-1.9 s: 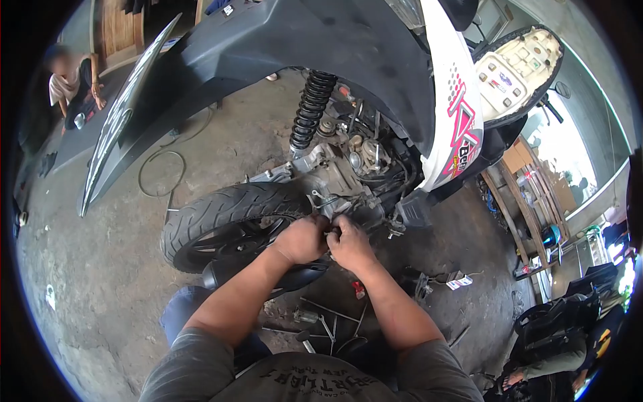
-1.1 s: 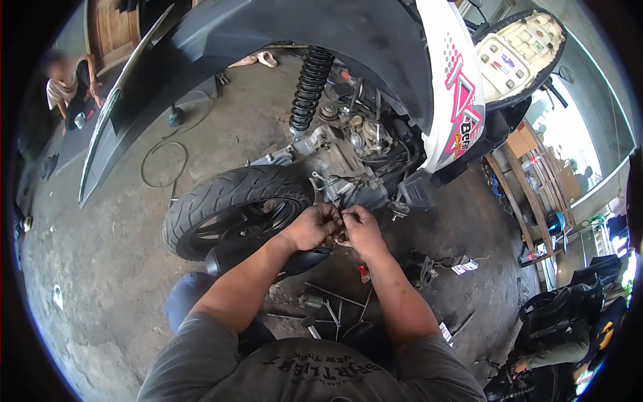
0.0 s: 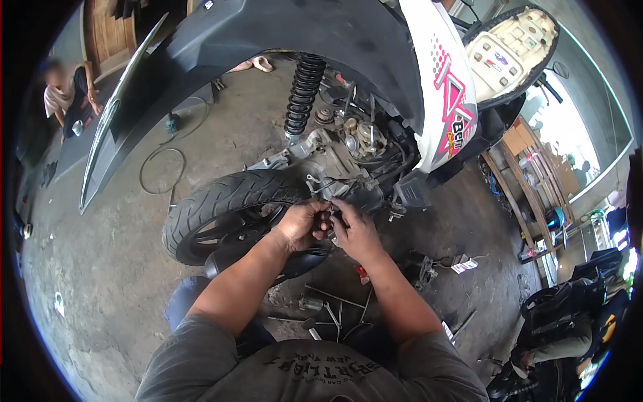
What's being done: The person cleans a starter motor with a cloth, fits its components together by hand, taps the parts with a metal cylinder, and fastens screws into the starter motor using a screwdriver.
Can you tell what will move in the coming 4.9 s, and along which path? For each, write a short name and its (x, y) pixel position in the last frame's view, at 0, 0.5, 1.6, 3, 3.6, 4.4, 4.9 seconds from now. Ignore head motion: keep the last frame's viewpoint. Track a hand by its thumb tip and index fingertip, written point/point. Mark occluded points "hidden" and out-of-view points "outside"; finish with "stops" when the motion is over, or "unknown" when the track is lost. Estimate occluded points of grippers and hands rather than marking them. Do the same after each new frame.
black starter cable with terminal boot: (330, 207) (331, 206) (325, 205) (330, 197) (312, 200) (321, 203) (328, 193)
left hand: (326, 206)/(327, 209) (327, 206)/(329, 209) (320, 206)/(322, 208) (319, 203)/(322, 190) (307, 207)/(304, 191) (310, 220)/(314, 202) (314, 203)/(316, 189)
right hand: (341, 219)/(339, 206) (341, 216)/(336, 203) (333, 212)/(335, 204) (333, 208)/(332, 194) (322, 301)/(322, 292) (319, 322)/(322, 313) (319, 312)/(320, 308)

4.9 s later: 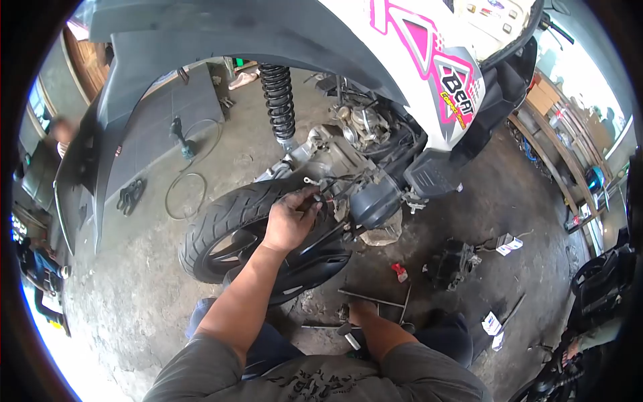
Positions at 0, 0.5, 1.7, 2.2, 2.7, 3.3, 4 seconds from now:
silver starter motor: (344, 314) (344, 314) (344, 314) (344, 314) (350, 321) (337, 302) (334, 287)
black starter cable with terminal boot: (325, 196) (333, 203) (325, 203) (319, 210) stops
left hand: (314, 209)/(315, 193) (324, 209)/(328, 218) (312, 202)/(318, 202) (315, 219)/(321, 211) (322, 241)/(320, 223) (344, 299)/(354, 262) (324, 266)/(335, 262)
right hand: (353, 317)/(355, 312) (350, 312)/(352, 311) (364, 281)/(360, 280) (350, 318)/(358, 314) (364, 330)/(365, 320) (343, 314)/(339, 310) (367, 270)/(358, 266)

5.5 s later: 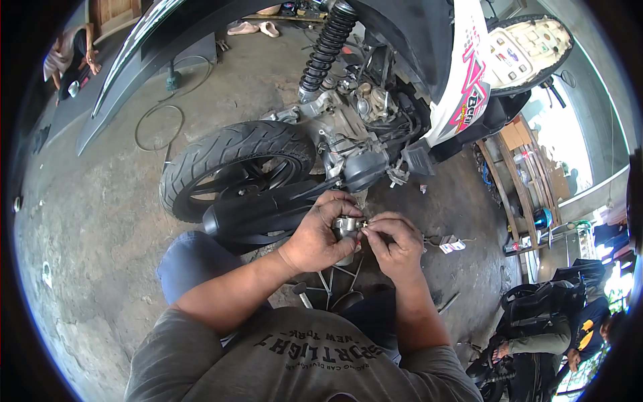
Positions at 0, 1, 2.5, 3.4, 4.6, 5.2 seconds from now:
silver starter motor: (347, 227) (327, 201) (328, 161) (333, 164) hidden hidden
black starter cable with terminal boot: (331, 160) (331, 160) (336, 150) (343, 154) hidden hidden
left hand: (351, 236)/(359, 216) (333, 209)/(333, 196) (329, 161)/(323, 152) (332, 164)/(333, 150) (315, 133)/(303, 122) (336, 146)/(326, 133)
right hand: (365, 233)/(370, 227) (355, 200)/(355, 188) (341, 157)/(340, 151) (347, 166)/(347, 154) (357, 346)/(352, 344) (383, 339)/(380, 341)

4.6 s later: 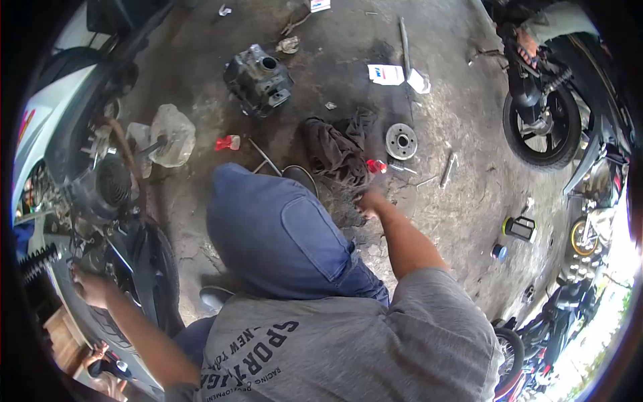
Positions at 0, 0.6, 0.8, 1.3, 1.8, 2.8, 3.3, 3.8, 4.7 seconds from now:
green-handled screwdriver: hidden (277, 254) (277, 254) (277, 254) (283, 250) (85, 273) (85, 271) (83, 275) (98, 259)
left hand: (77, 266)/(75, 271) (76, 266)/(72, 268) (71, 269)/(71, 267) (76, 260)/(71, 263) (80, 261)/(73, 263) (83, 261)/(76, 262) stops
right hand: (358, 205)/(354, 205) (349, 201)/(353, 201) (330, 168)/(331, 164) (268, 214)/(267, 209) (290, 240)/(288, 237) (121, 244)/(103, 232) (120, 239)/(102, 228) (119, 243)/(99, 234) (135, 239)/(125, 223)

